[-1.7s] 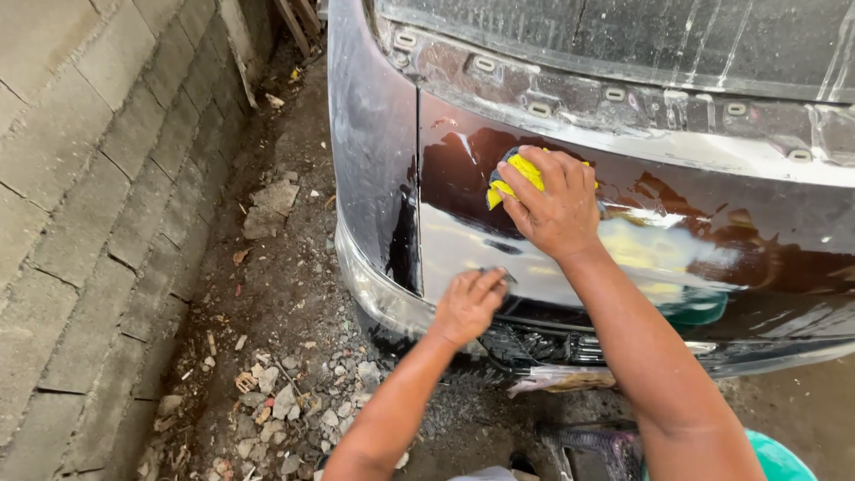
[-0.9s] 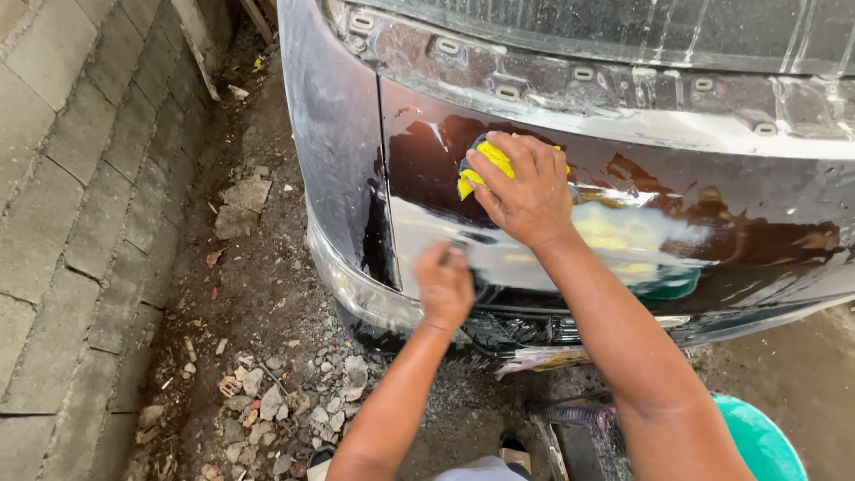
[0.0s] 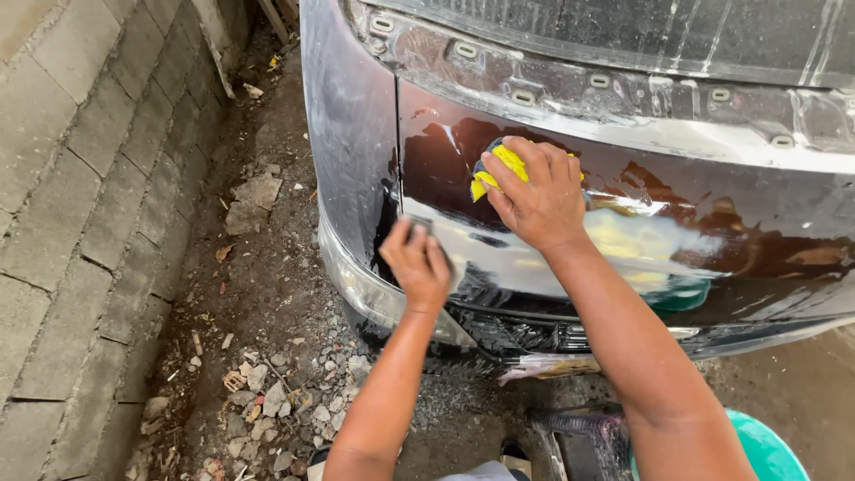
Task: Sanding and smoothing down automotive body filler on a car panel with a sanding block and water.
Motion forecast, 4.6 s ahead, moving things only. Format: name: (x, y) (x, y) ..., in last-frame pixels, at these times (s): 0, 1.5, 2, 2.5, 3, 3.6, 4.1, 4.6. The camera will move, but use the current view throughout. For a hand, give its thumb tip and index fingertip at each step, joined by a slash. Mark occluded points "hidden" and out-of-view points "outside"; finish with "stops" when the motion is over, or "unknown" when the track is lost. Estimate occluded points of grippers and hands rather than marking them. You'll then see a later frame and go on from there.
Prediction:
yellow and grey cloth: (508, 168) (508, 166) (511, 166) (509, 167) (507, 169) (436, 232) (483, 202) (495, 179)
sanding block wrapped in grey sandpaper: (419, 231) (480, 251) (487, 252) (491, 271) (489, 269) (408, 274) (413, 220) (411, 220)
left hand: (438, 242)/(431, 228) (473, 259)/(472, 247) (480, 266)/(482, 254) (481, 274)/(480, 269) (480, 276)/(487, 266) (421, 280)/(408, 272) (423, 232)/(412, 221) (425, 236)/(413, 224)
right hand: (491, 188)/(485, 157) (492, 186)/(488, 157) (492, 185)/(488, 156) (492, 187)/(488, 158) (494, 186)/(489, 159) (414, 251)/(409, 239) (481, 223)/(463, 202) (487, 201)/(478, 168)

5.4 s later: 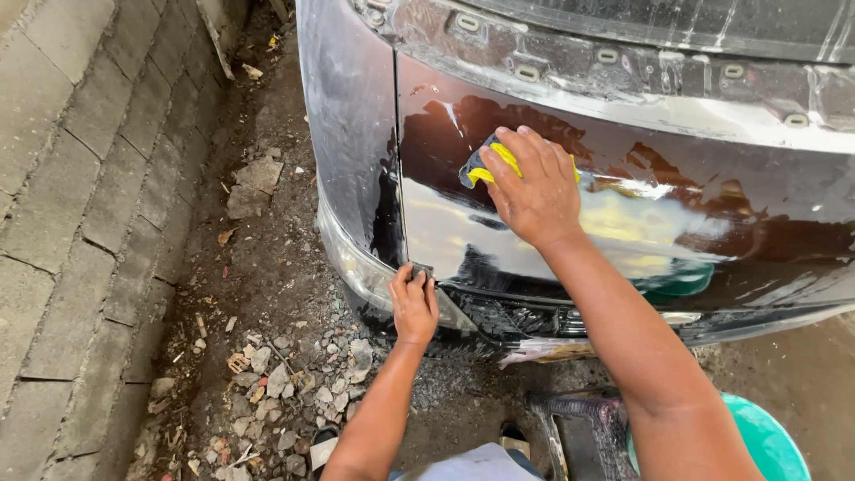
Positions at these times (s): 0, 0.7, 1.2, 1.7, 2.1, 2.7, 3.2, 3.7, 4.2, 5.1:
sanding block wrapped in grey sandpaper: (419, 275) (412, 212) (418, 219) (468, 237) (417, 216) (490, 250) (435, 248) (422, 254) (420, 261) (430, 236)
left hand: (431, 277)/(421, 268) (428, 224)/(418, 213) (446, 233)/(441, 222) (481, 248)/(482, 241) (427, 223)/(420, 211) (491, 264)/(496, 252) (441, 253)/(433, 242) (435, 261)/(426, 249) (429, 260)/(420, 250) (440, 244)/(430, 232)

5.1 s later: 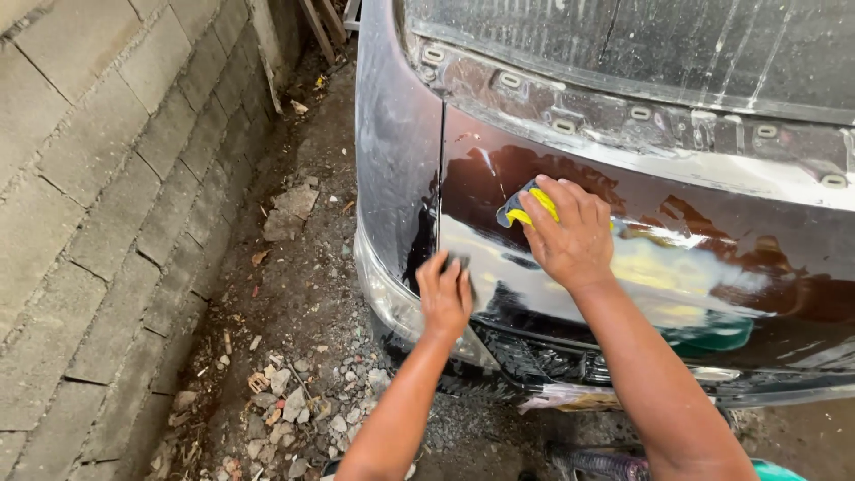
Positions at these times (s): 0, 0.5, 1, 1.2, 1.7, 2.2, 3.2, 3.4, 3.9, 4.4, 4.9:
yellow and grey cloth: (537, 207) (534, 207) (528, 224) (525, 223) stops
sanding block wrapped in grey sandpaper: (454, 265) (452, 267) (455, 265) (453, 278) (446, 286) (448, 285) (446, 301) (451, 240) stops
left hand: (464, 273)/(455, 261) (462, 276)/(452, 264) (465, 273)/(455, 259) (464, 282)/(455, 270) (457, 288)/(449, 277) (458, 290)/(449, 280) (456, 303)/(447, 292) (460, 256)/(449, 242) stops
right hand: (530, 225)/(523, 195) (526, 225)/(521, 195) (515, 245)/(509, 217) (514, 245)/(506, 219) stops

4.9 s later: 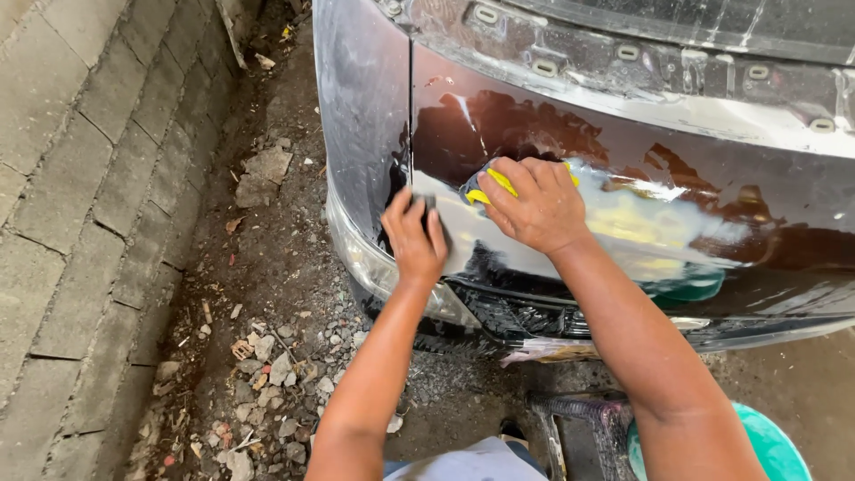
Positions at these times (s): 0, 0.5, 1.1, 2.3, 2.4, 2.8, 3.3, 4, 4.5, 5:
yellow and grey cloth: (502, 184) (503, 185) (503, 184) (509, 184) (507, 185) (506, 180) (440, 179) (541, 295) (673, 398) (723, 426)
sanding block wrapped in grey sandpaper: (422, 206) (423, 225) (423, 193) (500, 252) (500, 250) (504, 246) (378, 261) (517, 299) (648, 377) (699, 396)
left hand: (433, 220)/(420, 206) (434, 232)/(421, 219) (435, 208)/(420, 193) (495, 259)/(496, 249) (492, 258)/(494, 247) (496, 257)/(498, 249) (390, 256)/(380, 250) (512, 305)/(513, 296) (641, 387)/(644, 376) (697, 401)/(699, 394)
right hand: (492, 205)/(483, 179) (492, 203)/(483, 177) (493, 203)/(484, 177) (496, 201)/(489, 173) (496, 202)/(489, 174) (492, 197)/(486, 168) (413, 198)/(421, 197) (550, 287)/(542, 282) (702, 402)/(691, 386) (745, 437)/(744, 427)

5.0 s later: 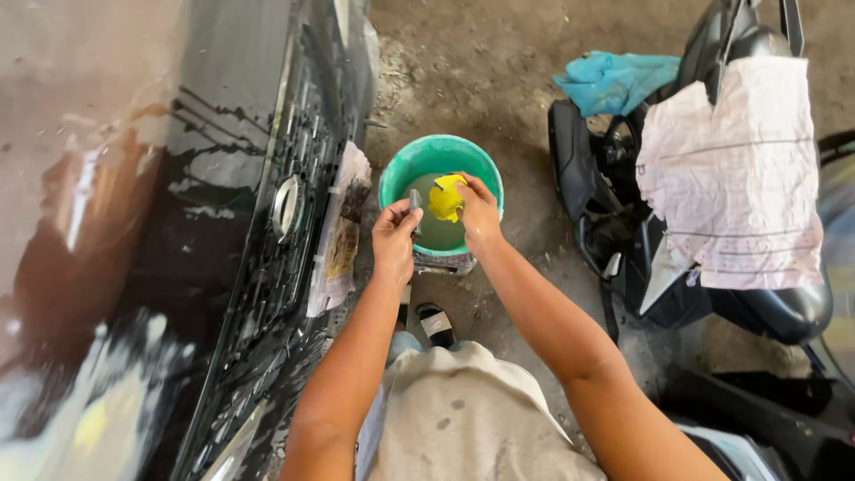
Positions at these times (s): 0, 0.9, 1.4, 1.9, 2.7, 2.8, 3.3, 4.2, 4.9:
yellow and grey cloth: (448, 198) (447, 163) hidden hidden hidden hidden hidden hidden hidden
sanding block wrapped in grey sandpaper: (415, 207) (447, 176) (441, 173) (440, 167) stops
left hand: (419, 214)/(414, 205) (436, 185)/(439, 172) (432, 178)/(437, 173) (433, 174)/(438, 168) (421, 170)/(434, 155) (425, 168)/(435, 157) (426, 164)/(430, 161) (438, 168)/(439, 157) (431, 163)/(432, 153)
right hand: (461, 185)/(454, 177) (447, 186)/(450, 177) (448, 171)/(447, 163) (449, 162)/(446, 156) (445, 171)/(441, 153) (444, 172)/(439, 154) (445, 174)/(445, 145) (453, 152)/(452, 146) (455, 159)/(459, 155)

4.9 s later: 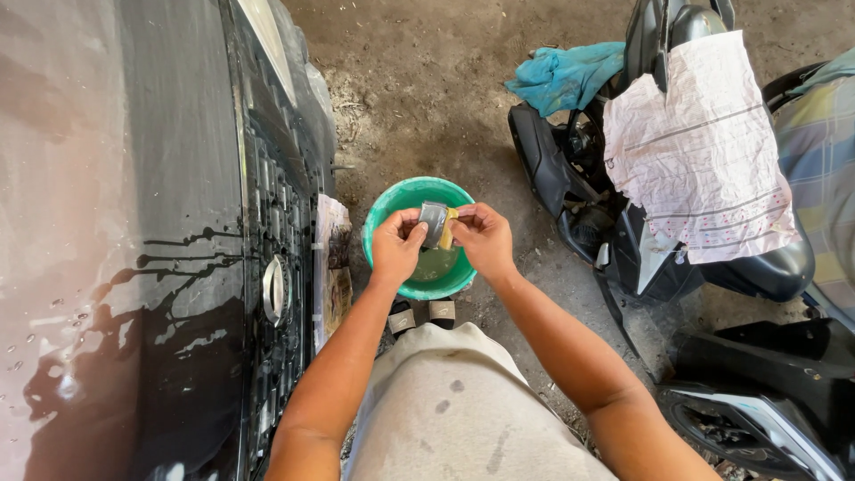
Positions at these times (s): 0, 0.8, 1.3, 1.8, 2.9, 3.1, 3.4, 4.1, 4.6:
yellow and grey cloth: hidden hidden hidden hidden (453, 225) (446, 245) (441, 245) (403, 248) (280, 372)
sanding block wrapped in grey sandpaper: (437, 224) (441, 227) (440, 221) (435, 216) (460, 231) (461, 228) (467, 218) (436, 247) (384, 288)
left hand: (426, 225)/(425, 215) (440, 229)/(434, 222) (446, 225)/(438, 221) (444, 227)/(435, 223) (451, 247)/(459, 226) (450, 255)/(451, 246) (445, 265)/(440, 257) (414, 245)/(405, 245) (297, 364)/(255, 366)
right hand: (451, 221)/(454, 216) (454, 224)/(458, 220) (452, 225)/(454, 218) (452, 233)/(444, 214) (460, 248)/(459, 230) (463, 243)/(463, 226) (469, 225)/(468, 216) (440, 246)/(435, 238) (383, 285)/(379, 275)

